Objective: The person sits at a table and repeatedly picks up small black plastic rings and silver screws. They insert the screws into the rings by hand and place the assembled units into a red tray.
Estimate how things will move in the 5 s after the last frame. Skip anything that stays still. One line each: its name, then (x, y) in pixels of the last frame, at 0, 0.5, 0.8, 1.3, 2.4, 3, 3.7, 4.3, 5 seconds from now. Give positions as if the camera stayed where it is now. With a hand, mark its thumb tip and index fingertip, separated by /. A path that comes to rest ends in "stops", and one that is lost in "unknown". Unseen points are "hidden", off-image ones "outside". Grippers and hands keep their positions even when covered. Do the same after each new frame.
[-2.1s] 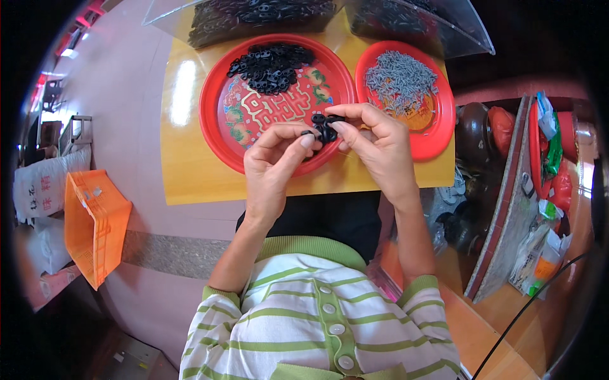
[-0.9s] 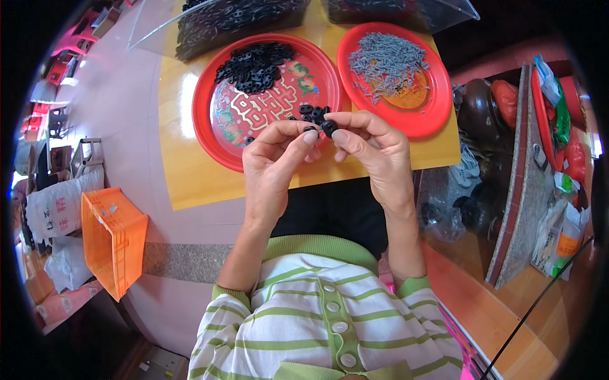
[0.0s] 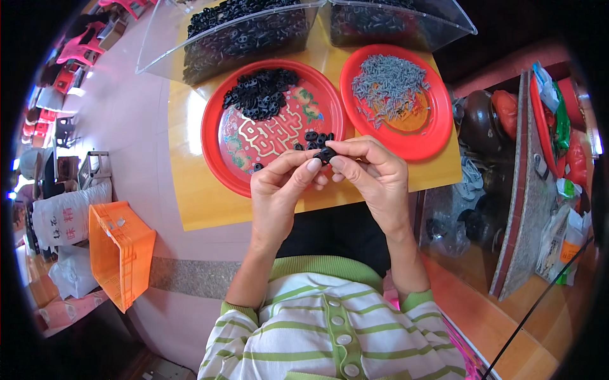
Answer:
black oval plastic ring: (326, 155) (321, 157) (323, 155) (333, 143) (365, 119) hidden hidden hidden hidden
left hand: (313, 165)/(318, 154) (308, 162)/(318, 157) (306, 155)/(318, 154) (314, 147)/(327, 139) (356, 136)/(346, 110) (242, 158)/(241, 148) (278, 171)/(279, 149) (266, 164)/(267, 150) (276, 169)/(276, 159)
right hand: (341, 162)/(332, 146) (329, 166)/(326, 147) (324, 171)/(330, 144) (332, 162)/(337, 131) (365, 131)/(360, 104) (435, 12)/(427, 8) (433, 10)/(425, 7) (430, 47)/(432, 33) (381, 122)/(383, 115)

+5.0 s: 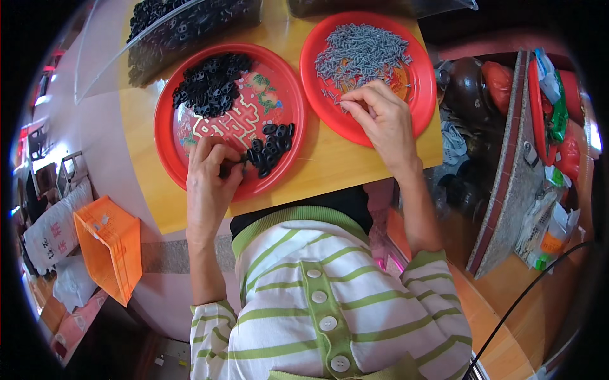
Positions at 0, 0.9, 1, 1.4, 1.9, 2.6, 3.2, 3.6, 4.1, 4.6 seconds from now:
small black plastic insert: hidden (277, 169) (275, 170) (271, 175) (275, 162) (284, 152) (287, 153) (284, 153) stops
left hand: (236, 167)/(233, 158) (274, 177)/(267, 175) (272, 178)/(265, 175) (270, 182)/(264, 180) (277, 171)/(275, 159) (282, 159)/(284, 144) stops
right hand: (350, 105)/(352, 98) (336, 95)/(340, 91) (337, 95)/(341, 91) (341, 94)/(346, 91) (340, 95)/(344, 93) (351, 87)/(344, 82) (361, 98)/(360, 93) (347, 99)/(349, 96) (350, 94)/(352, 91) (353, 100)/(359, 96)

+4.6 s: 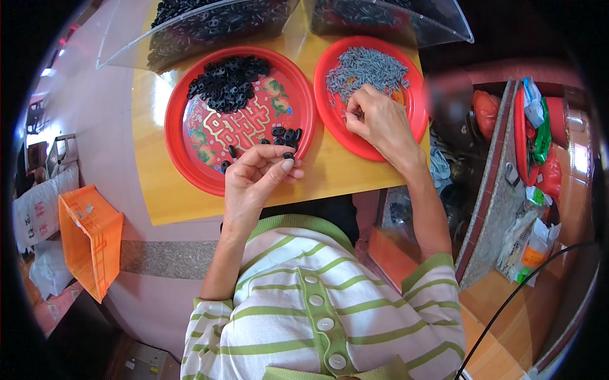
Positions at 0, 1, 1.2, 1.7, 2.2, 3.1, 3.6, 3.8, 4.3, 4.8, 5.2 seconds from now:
small black plastic insert: (288, 156) (295, 160) (296, 160) (302, 158) (296, 152) (278, 142) (279, 147) (280, 159) (280, 183) (259, 186) (259, 183)
small silver screw: hidden (360, 130) (359, 129) (369, 128) (305, 150) (284, 138) (284, 148) (286, 161) (285, 186) (269, 188) (269, 184)
left hand: (287, 162)/(289, 151) (293, 165)/(295, 153) (295, 164)/(296, 153) (300, 162)/(304, 153) (294, 157)/(299, 148) (270, 146)/(280, 140) (274, 150)/(283, 145) (274, 162)/(283, 158) (277, 186)/(283, 183) (258, 190)/(260, 186) (257, 187)/(261, 184)
right hand: (355, 115)/(361, 112) (369, 133)/(372, 128) (368, 132)/(372, 128) (377, 132)/(380, 129) (315, 155)/(318, 146) (299, 141)/(296, 136) (294, 147)/(294, 142) (295, 161)/(295, 155) (293, 184)/(291, 179) (275, 148)/(269, 139) (275, 147)/(273, 139)

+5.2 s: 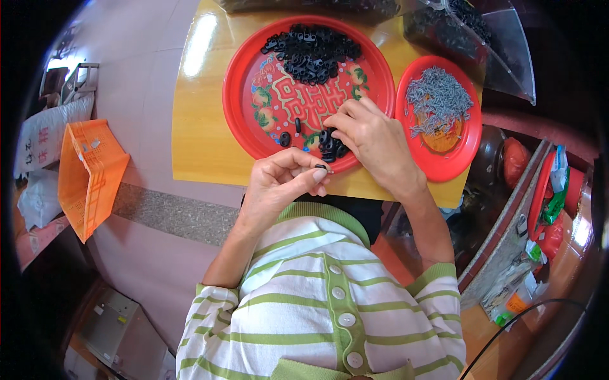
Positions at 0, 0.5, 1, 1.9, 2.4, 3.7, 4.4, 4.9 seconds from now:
small black plastic insert: (321, 167) (331, 111) (345, 104) (349, 111) (342, 110) (348, 112) (357, 110) hidden
small silver screw: (330, 172) (341, 114) (355, 108) (359, 115) (352, 114) hidden hidden hidden
black oval plastic ring: (330, 131) (360, 105) (367, 102) (372, 113) (371, 112) (364, 113) (361, 116) (381, 112)
left hand: (317, 171)/(321, 169) (329, 115)/(333, 112) (346, 110)/(347, 107) (350, 117)/(354, 108) (343, 115)/(343, 110) (341, 116)/(349, 109) (345, 116)/(351, 117) (365, 111)/(372, 96)
right hand: (342, 135)/(342, 127) (373, 108)/(368, 99) (381, 113)/(380, 103) (381, 117)/(388, 97) (381, 119)/(378, 102) (377, 125)/(374, 105) (370, 126)/(371, 104) (380, 129)/(388, 103)

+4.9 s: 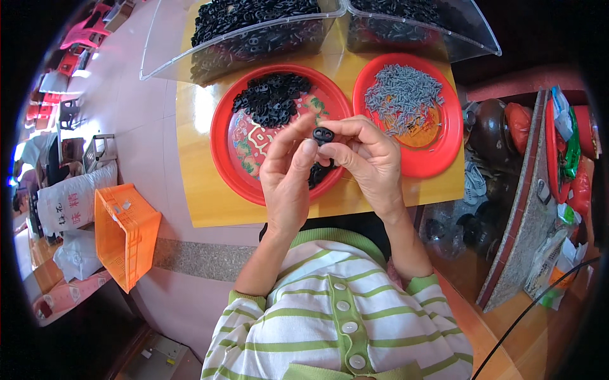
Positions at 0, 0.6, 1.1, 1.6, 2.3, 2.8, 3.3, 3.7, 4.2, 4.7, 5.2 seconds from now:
black oval plastic ring: (323, 135) (337, 140) hidden hidden hidden hidden hidden hidden hidden hidden hidden
small black plastic insert: hidden hidden hidden hidden hidden hidden hidden (294, 171) (289, 177) (298, 164) (321, 161)
left hand: (309, 140)/(313, 124) (324, 151)/(324, 129) (263, 145)/(264, 130) (263, 163)/(262, 152) (305, 180)/(307, 162) (283, 175)/(281, 162) (290, 175)/(290, 163) (293, 178)/(289, 166) (295, 179)/(296, 170) (296, 169)/(293, 158) (314, 167)/(318, 156)
right hand: (327, 150)/(327, 125) (343, 148)/(342, 134) (443, 30)/(449, 12) (426, 150)/(426, 143) (405, 162)/(405, 155) (389, 167)/(388, 160) (396, 169)/(395, 162) (412, 161)/(413, 155) (401, 148)/(405, 141) (396, 153)/(398, 149) (334, 156)/(334, 151)

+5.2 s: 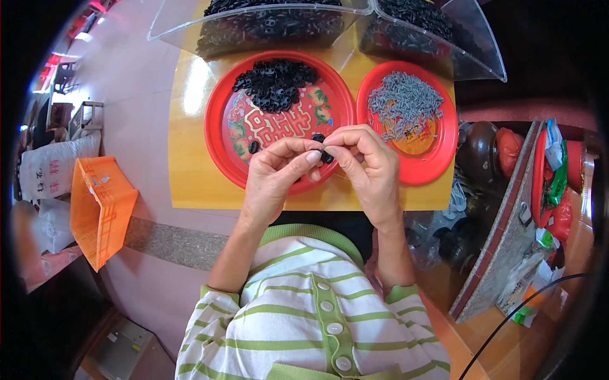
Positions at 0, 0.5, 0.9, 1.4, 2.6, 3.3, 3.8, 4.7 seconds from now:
small black plastic insert: (319, 152) (317, 151) (301, 142) (299, 145) (303, 147) (297, 171) (283, 172) (283, 154)
small silver screw: (324, 146) (320, 148) (307, 153) (306, 143) (307, 147) (303, 172) (291, 174) (292, 156)
black oval plastic ring: hidden hidden hidden hidden hidden (287, 146) (288, 144) (305, 156)
left hand: (312, 157)/(316, 148) (308, 153)/(313, 147) (296, 148)/(298, 138) (291, 149)/(300, 142) (297, 151)/(305, 146) (295, 176)/(302, 171) (282, 178)/(285, 173) (283, 160)/(286, 157)
right hand: (334, 149)/(335, 144) (328, 154)/(331, 143) (314, 164)/(317, 153) (320, 147)/(318, 139) (316, 150)/(313, 144) (311, 172)/(308, 167) (300, 147)/(304, 138) (314, 158)/(311, 144)

